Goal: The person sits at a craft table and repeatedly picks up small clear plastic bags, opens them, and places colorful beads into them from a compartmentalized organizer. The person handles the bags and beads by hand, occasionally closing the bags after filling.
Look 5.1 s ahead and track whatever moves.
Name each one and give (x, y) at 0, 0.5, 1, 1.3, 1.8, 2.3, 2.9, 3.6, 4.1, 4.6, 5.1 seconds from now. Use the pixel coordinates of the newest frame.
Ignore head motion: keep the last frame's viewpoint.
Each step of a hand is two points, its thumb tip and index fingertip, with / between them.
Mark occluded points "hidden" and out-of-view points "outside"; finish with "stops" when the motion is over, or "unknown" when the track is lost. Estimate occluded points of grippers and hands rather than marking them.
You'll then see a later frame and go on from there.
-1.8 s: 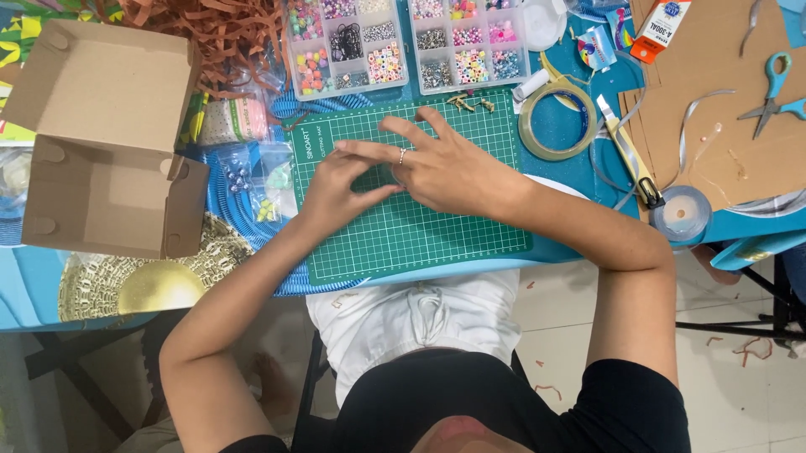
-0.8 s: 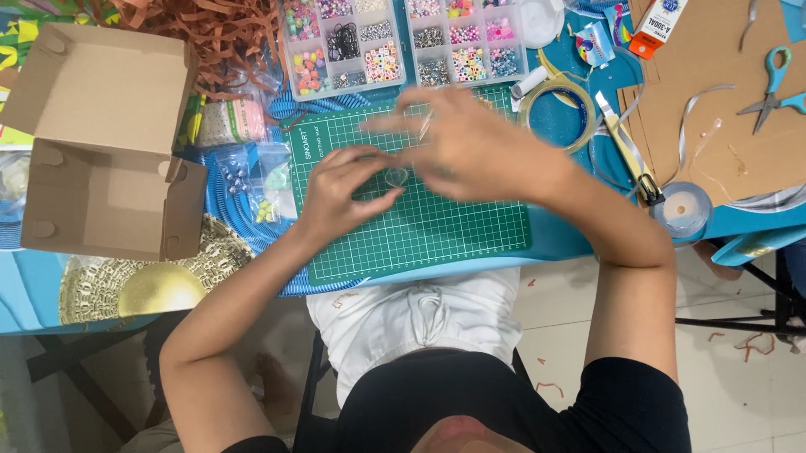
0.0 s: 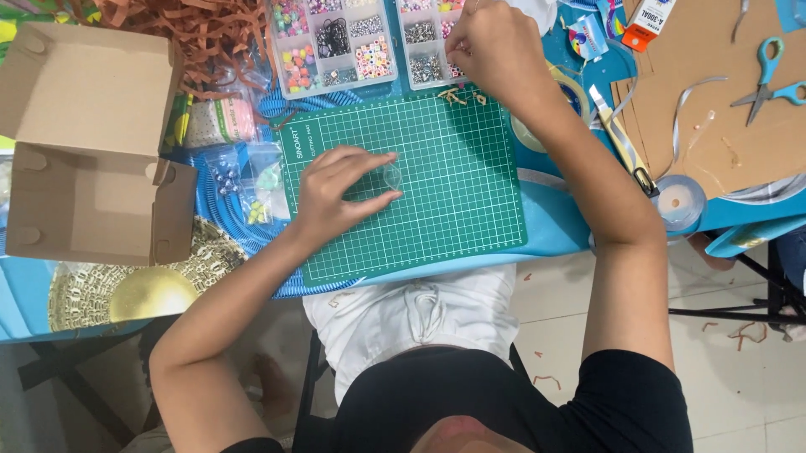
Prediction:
left hand: (403, 194)/(393, 159) (395, 183)/(388, 147) stops
right hand: (454, 47)/(456, 50) (419, 79)/(420, 75) (387, 165)/(380, 160) (391, 152)/(382, 148) (462, 57)/(471, 57) (461, 40)/(464, 48) (482, 33)/(486, 45) (389, 161)/(385, 158) (458, 37)/(468, 35) (454, 46)/(464, 53) (469, 53)/(472, 52)

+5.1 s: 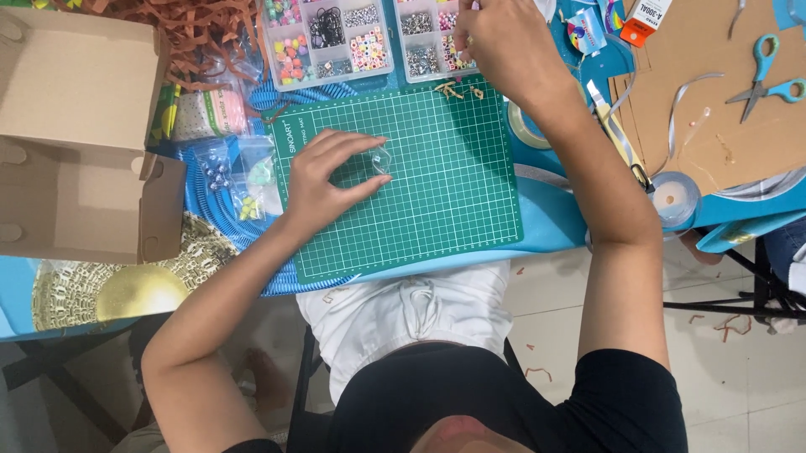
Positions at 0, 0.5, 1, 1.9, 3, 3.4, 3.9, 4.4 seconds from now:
right hand: (466, 43)/(470, 42) (389, 146)/(391, 138) (473, 18)/(447, 25) (466, 36)/(472, 47) (407, 95)/(416, 96) (380, 158)/(381, 149) (463, 29)/(465, 36) (459, 43)/(464, 51)

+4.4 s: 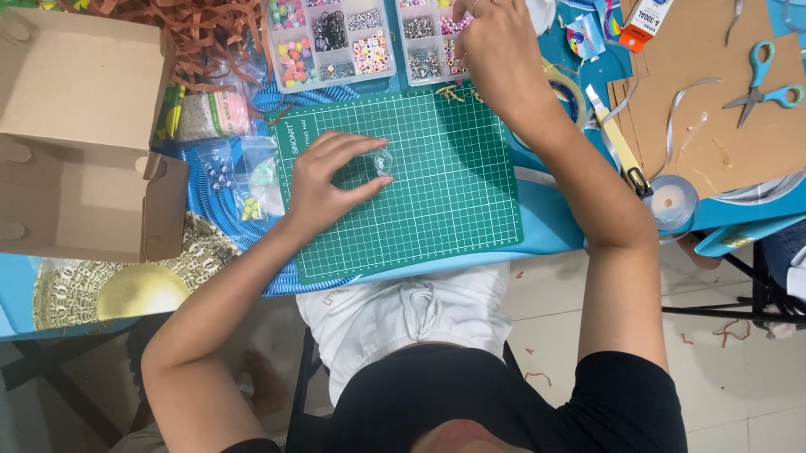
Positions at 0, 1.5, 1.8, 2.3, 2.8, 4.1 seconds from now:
right hand: (459, 49)/(464, 57) (451, 34)/(450, 53) (453, 26)/(492, 62) (447, 31)/(503, 65) (466, 42)/(486, 61) (387, 147)/(383, 128)

